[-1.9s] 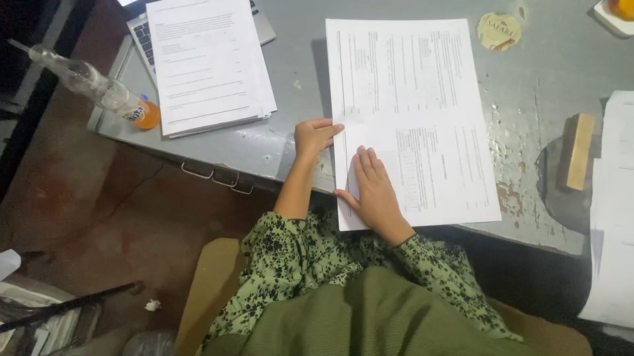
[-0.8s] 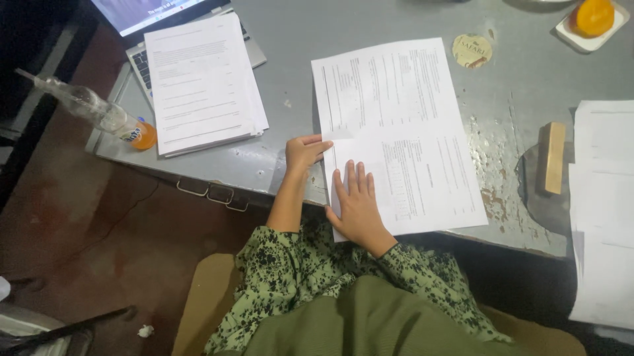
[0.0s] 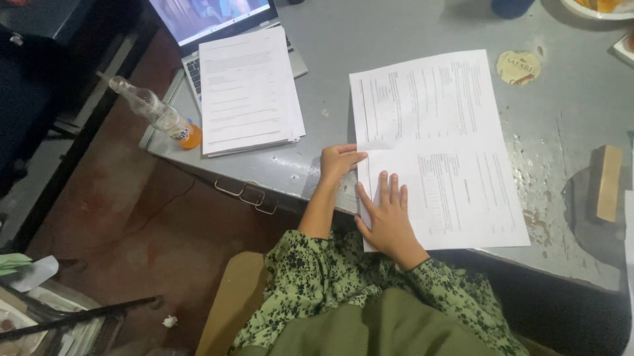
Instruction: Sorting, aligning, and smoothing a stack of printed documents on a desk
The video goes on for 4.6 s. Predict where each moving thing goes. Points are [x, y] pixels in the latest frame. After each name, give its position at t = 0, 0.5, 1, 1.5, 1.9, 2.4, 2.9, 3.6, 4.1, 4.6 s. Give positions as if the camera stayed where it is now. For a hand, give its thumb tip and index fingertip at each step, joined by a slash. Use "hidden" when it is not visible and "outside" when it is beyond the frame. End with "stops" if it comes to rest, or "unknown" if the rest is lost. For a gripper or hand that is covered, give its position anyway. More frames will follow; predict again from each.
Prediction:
large printed paper sheet: [437, 149] [436, 151] [434, 151] [433, 154] [431, 152] [433, 148] [419, 126] stops
left hand: [367, 154]/[357, 146] [366, 149]/[357, 145] [365, 148]/[355, 145] [362, 150]/[355, 147] [366, 151]/[353, 146] [366, 146]/[354, 141] [357, 113]/[348, 107] stops
right hand: [355, 218]/[357, 183] [358, 223]/[356, 185] [357, 223]/[356, 184] [373, 178]/[373, 151] [432, 162]/[435, 145] [471, 153]/[486, 137] [430, 152]/[453, 125] [369, 151]/[379, 124] [441, 146]/[466, 126] [453, 147]/[477, 127]

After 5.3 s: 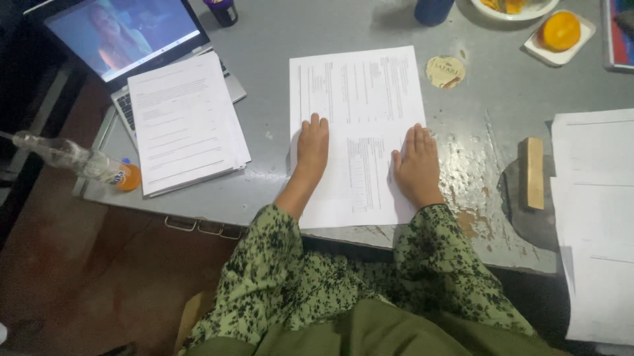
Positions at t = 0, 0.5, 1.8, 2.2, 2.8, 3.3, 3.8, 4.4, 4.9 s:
wooden block: [535, 172] [535, 172] [535, 172] [535, 172] [535, 172] [530, 170] [391, 155] [442, 175] [421, 160]
left hand: [320, 132]/[322, 130] [365, 146]/[342, 124] [396, 164]/[393, 133] [383, 158]/[387, 128] [392, 177]/[393, 131] [383, 184]/[387, 139] [369, 177]/[381, 137] [383, 183]/[387, 138] [381, 184]/[390, 139]
right hand: [393, 152]/[410, 130] [397, 155]/[411, 133] [415, 151]/[418, 124] [425, 167]/[416, 144] [438, 238]/[442, 211] [522, 170]/[534, 160] [379, 165]/[390, 133] [431, 187]/[441, 152] [404, 163]/[414, 138]

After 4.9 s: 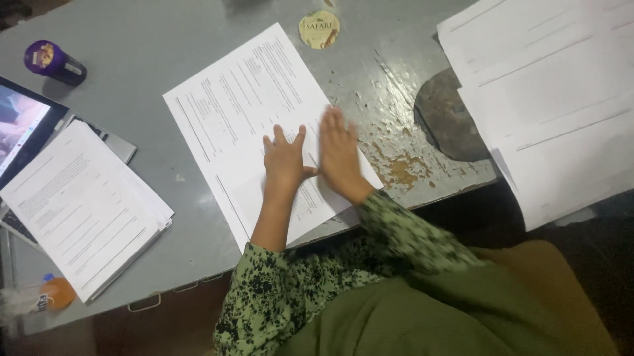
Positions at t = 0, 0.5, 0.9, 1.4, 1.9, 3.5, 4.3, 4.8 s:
large printed paper sheet: [271, 137] [272, 155] [266, 162] [268, 158] [275, 161] [266, 153] [270, 162] [268, 160]
wooden block: [336, 136] [372, 117] [344, 160] [344, 65] [386, 47] [405, 50] stops
left hand: [315, 175]/[301, 127] [310, 190]/[303, 143] [305, 210]/[299, 160] [309, 210]/[297, 160] [298, 207]/[300, 164] [296, 203]/[296, 158] [294, 201]/[291, 166] [326, 185]/[297, 161]
right hand: [325, 145]/[321, 116] [357, 112]/[354, 100] [334, 168]/[322, 161] [329, 60]/[325, 51] [374, 42]/[374, 47] [334, 253]/[340, 255] unknown

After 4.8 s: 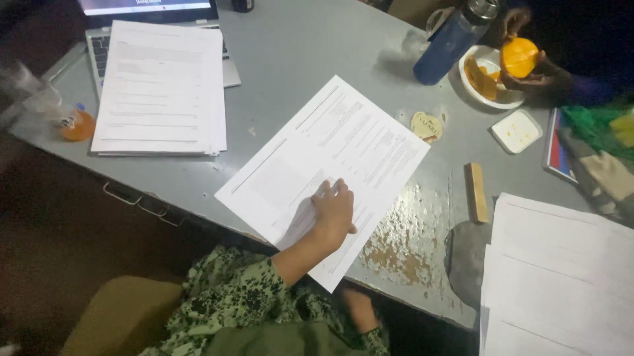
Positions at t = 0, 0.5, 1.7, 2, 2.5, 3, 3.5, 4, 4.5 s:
large printed paper sheet: [328, 176] [333, 180] [361, 212] [366, 203] [366, 203] [331, 189] [321, 188] [319, 187] [322, 182]
left hand: [354, 231]/[346, 195] [345, 232]/[348, 195] [334, 243]/[345, 235] [332, 210]/[340, 205] [288, 201]/[293, 187] [285, 208]/[290, 190] [264, 202]/[273, 189] [265, 200]/[272, 186] [263, 243]/[270, 254]

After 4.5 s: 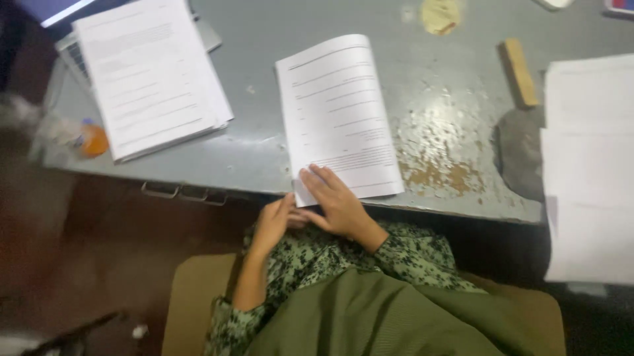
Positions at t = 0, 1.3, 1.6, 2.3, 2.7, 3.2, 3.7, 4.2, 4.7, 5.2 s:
large printed paper sheet: [337, 119] [344, 106] [342, 105] [341, 104] [338, 102] [342, 100] [347, 93] [344, 110] [343, 112] [330, 119]
wooden block: [520, 72] [520, 72] [520, 72] [520, 72] [515, 72] [409, 144] [409, 145] [419, 126] [387, 168] [428, 164]
left hand: [298, 196]/[308, 205] [278, 119]/[276, 117] [277, 126]/[273, 117] [350, 170]/[360, 150] [352, 175]/[358, 154] [354, 175]/[356, 149] [361, 174]/[363, 151] [340, 170]/[348, 145] [334, 171]/[342, 141] [381, 174]/[378, 151]
right hand: [299, 213]/[299, 177] [364, 175]/[351, 155] [361, 177]/[349, 158] [364, 172]/[352, 158] [492, 85]/[524, 65] [398, 151]/[382, 140] [389, 150]/[388, 146] [410, 134]/[405, 137] [375, 169]/[373, 167] [418, 161]/[424, 139]

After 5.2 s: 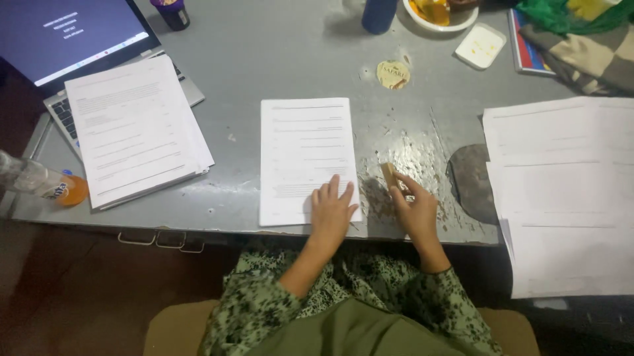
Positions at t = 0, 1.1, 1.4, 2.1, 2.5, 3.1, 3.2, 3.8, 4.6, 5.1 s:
large printed paper sheet: [308, 160] [307, 157] [308, 157] [325, 169] [323, 186] [332, 167] [330, 167] [330, 162] [326, 164] [330, 168]
wooden block: [398, 195] [361, 107] [370, 162] [393, 222] [395, 194] [397, 222] [385, 232] [295, 160] [339, 197] [472, 171]
left hand: [357, 207]/[353, 186] [357, 198]/[356, 175] [347, 196]/[345, 171] [368, 231]/[356, 216] [330, 230]/[324, 213] [315, 194]/[311, 173] [320, 193]/[300, 169] [311, 200]/[277, 178] [304, 197]/[275, 179] [298, 189]/[276, 158]
right hand: [389, 193]/[392, 174] [346, 102]/[342, 93] [356, 157]/[352, 143] [389, 221]/[383, 199] [379, 189]/[370, 176] [384, 220]/[374, 207] [373, 235]/[364, 222] [284, 166]/[283, 160] [332, 200]/[333, 184] [459, 166]/[466, 164]

